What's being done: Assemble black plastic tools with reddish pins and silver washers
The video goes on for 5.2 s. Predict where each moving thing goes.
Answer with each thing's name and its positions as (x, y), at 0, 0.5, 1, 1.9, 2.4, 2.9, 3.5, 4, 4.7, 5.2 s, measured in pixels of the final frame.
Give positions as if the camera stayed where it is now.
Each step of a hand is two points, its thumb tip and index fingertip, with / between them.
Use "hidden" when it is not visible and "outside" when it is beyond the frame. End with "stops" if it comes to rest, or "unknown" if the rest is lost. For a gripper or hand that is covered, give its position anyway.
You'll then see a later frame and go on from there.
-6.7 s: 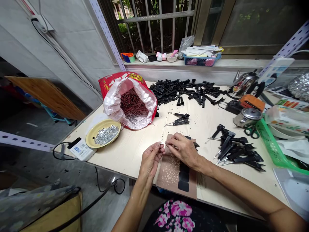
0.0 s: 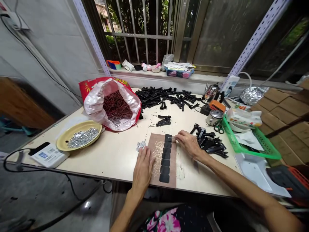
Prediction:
black plastic tool with metal pin: (183, 140) (183, 148) (179, 154) (186, 122) hidden hidden hidden hidden hidden hidden
black plastic tool with metal pin: (164, 117) (164, 117) (164, 117) (164, 117) (165, 117) (171, 134) (163, 148) (168, 150) (172, 153) (181, 138)
left hand: (153, 158)/(151, 149) (155, 158)/(153, 148) (156, 158)/(153, 148) (151, 160)/(151, 149) (129, 151)/(132, 148) (135, 152)/(137, 150) (143, 148)/(144, 148) (149, 149)/(149, 148) (153, 151)/(153, 150) (158, 155)/(159, 147)
right hand: (176, 137)/(176, 138) (176, 151)/(174, 154) (173, 155)/(175, 159) (177, 121)/(177, 123) (159, 115)/(158, 114) (163, 133)/(160, 132) (155, 148)/(150, 147) (160, 150)/(157, 150) (161, 152)/(162, 153) (174, 138)/(175, 141)

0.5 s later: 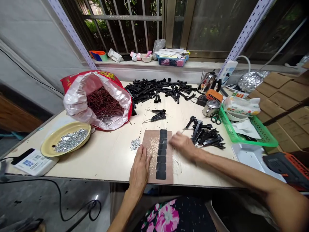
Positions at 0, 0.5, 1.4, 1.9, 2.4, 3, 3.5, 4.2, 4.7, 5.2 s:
black plastic tool with metal pin: (180, 144) (175, 150) (181, 116) hidden hidden hidden hidden hidden hidden hidden
black plastic tool with metal pin: (158, 111) (158, 111) (158, 111) (160, 111) (167, 130) (157, 145) (164, 147) (168, 149) (177, 133) (177, 153)
left hand: (150, 156)/(147, 146) (151, 156)/(148, 146) (146, 158)/(145, 147) (122, 152)/(125, 147) (129, 151)/(131, 149) (134, 148)/(136, 148) (141, 149)/(142, 147) (146, 150)/(147, 149) (152, 153)/(153, 145) (153, 155)/(154, 146)
right hand: (172, 147)/(171, 150) (169, 152)/(171, 155) (172, 116)/(173, 118) (153, 109)/(152, 109) (157, 130)/(153, 128) (148, 147)/(143, 146) (153, 149)/(151, 149) (155, 150)/(156, 152) (170, 134)/(170, 136) (169, 140)/(170, 146)

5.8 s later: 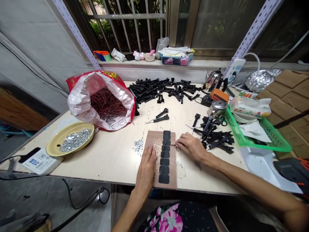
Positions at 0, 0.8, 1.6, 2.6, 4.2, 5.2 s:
black plastic tool with metal pin: (161, 119) (164, 122) (166, 141) (165, 148) (179, 149) (183, 156)
left hand: (156, 158)/(157, 148) (141, 154)/(144, 147) (132, 148)/(134, 149) (142, 147)/(143, 148) (160, 145)/(160, 148) (156, 153)/(156, 143)
right hand: (179, 145)/(180, 147) (156, 122)/(156, 123) (156, 141)/(153, 140) (151, 149)/(151, 148) (167, 147)/(166, 148) (170, 150)/(172, 154)

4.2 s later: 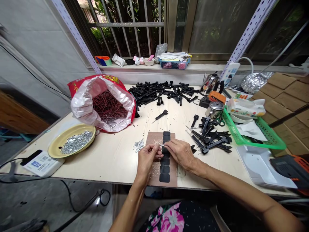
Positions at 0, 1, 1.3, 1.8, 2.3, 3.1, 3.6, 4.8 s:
black plastic tool with metal pin: (179, 148) (183, 156) (181, 152) (195, 133) (183, 158) (186, 118) hidden hidden
black plastic tool with metal pin: (162, 115) (162, 115) (162, 115) (162, 115) (162, 115) (162, 115) (165, 117) (163, 144)
left hand: (160, 145)/(160, 148) (156, 153)/(156, 144) (157, 153)/(156, 143) (154, 154)/(154, 144) (155, 153)/(154, 143) (154, 155)/(154, 145) (119, 125)/(121, 125) (140, 147)/(140, 146)
right hand: (167, 147)/(166, 148) (170, 149)/(172, 154) (170, 155)/(170, 159) (183, 132)/(184, 135) (171, 151)/(170, 156) (179, 121)/(180, 123) (161, 119)/(158, 118) (153, 145)/(148, 144)

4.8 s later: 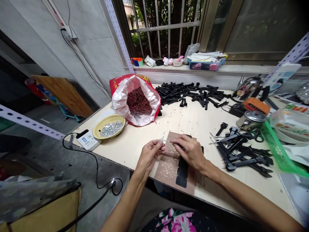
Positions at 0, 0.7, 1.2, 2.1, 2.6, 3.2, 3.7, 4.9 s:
black plastic tool with metal pin: (185, 146) (193, 154) (197, 155) (194, 155) (200, 156) (204, 159) (201, 158) (202, 151)
left hand: (163, 143)/(162, 142) (169, 147)/(167, 145) (172, 149)/(172, 146) (176, 148)/(174, 146) (179, 148)/(180, 148) (184, 152)/(183, 151) (184, 149)/(183, 149) (174, 154)/(177, 145)
right hand: (176, 144)/(171, 142) (179, 151)/(176, 149) (181, 151)/(182, 153) (181, 152)/(179, 151) (187, 152)/(184, 151) (190, 154)/(188, 155) (188, 152)/(186, 155) (193, 147)/(190, 152)

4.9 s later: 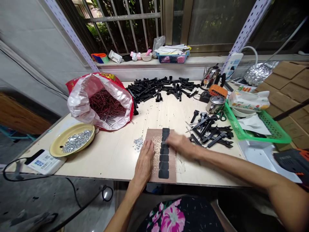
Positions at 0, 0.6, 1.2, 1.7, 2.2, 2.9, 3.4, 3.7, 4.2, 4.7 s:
black plastic tool with metal pin: (178, 142) (179, 149) (184, 154) (183, 150) (182, 149) (183, 147) (210, 145) (210, 148) (189, 151) (182, 150)
left hand: (154, 151)/(155, 141) (161, 153)/(164, 146) (162, 150)/(165, 148) (162, 147)/(164, 145) (163, 146)/(163, 146) (174, 165)/(177, 162) (195, 173)/(194, 173) (184, 158)/(185, 159) (167, 149)/(167, 148) (162, 148)/(162, 147)
right hand: (169, 140)/(168, 145) (168, 151)/(169, 152) (174, 155)/(170, 152) (173, 150)/(169, 148) (171, 149)/(168, 147) (174, 144)/(173, 142) (200, 140)/(194, 139) (201, 147)/(193, 141) (177, 149)/(172, 147) (171, 149)/(167, 146)

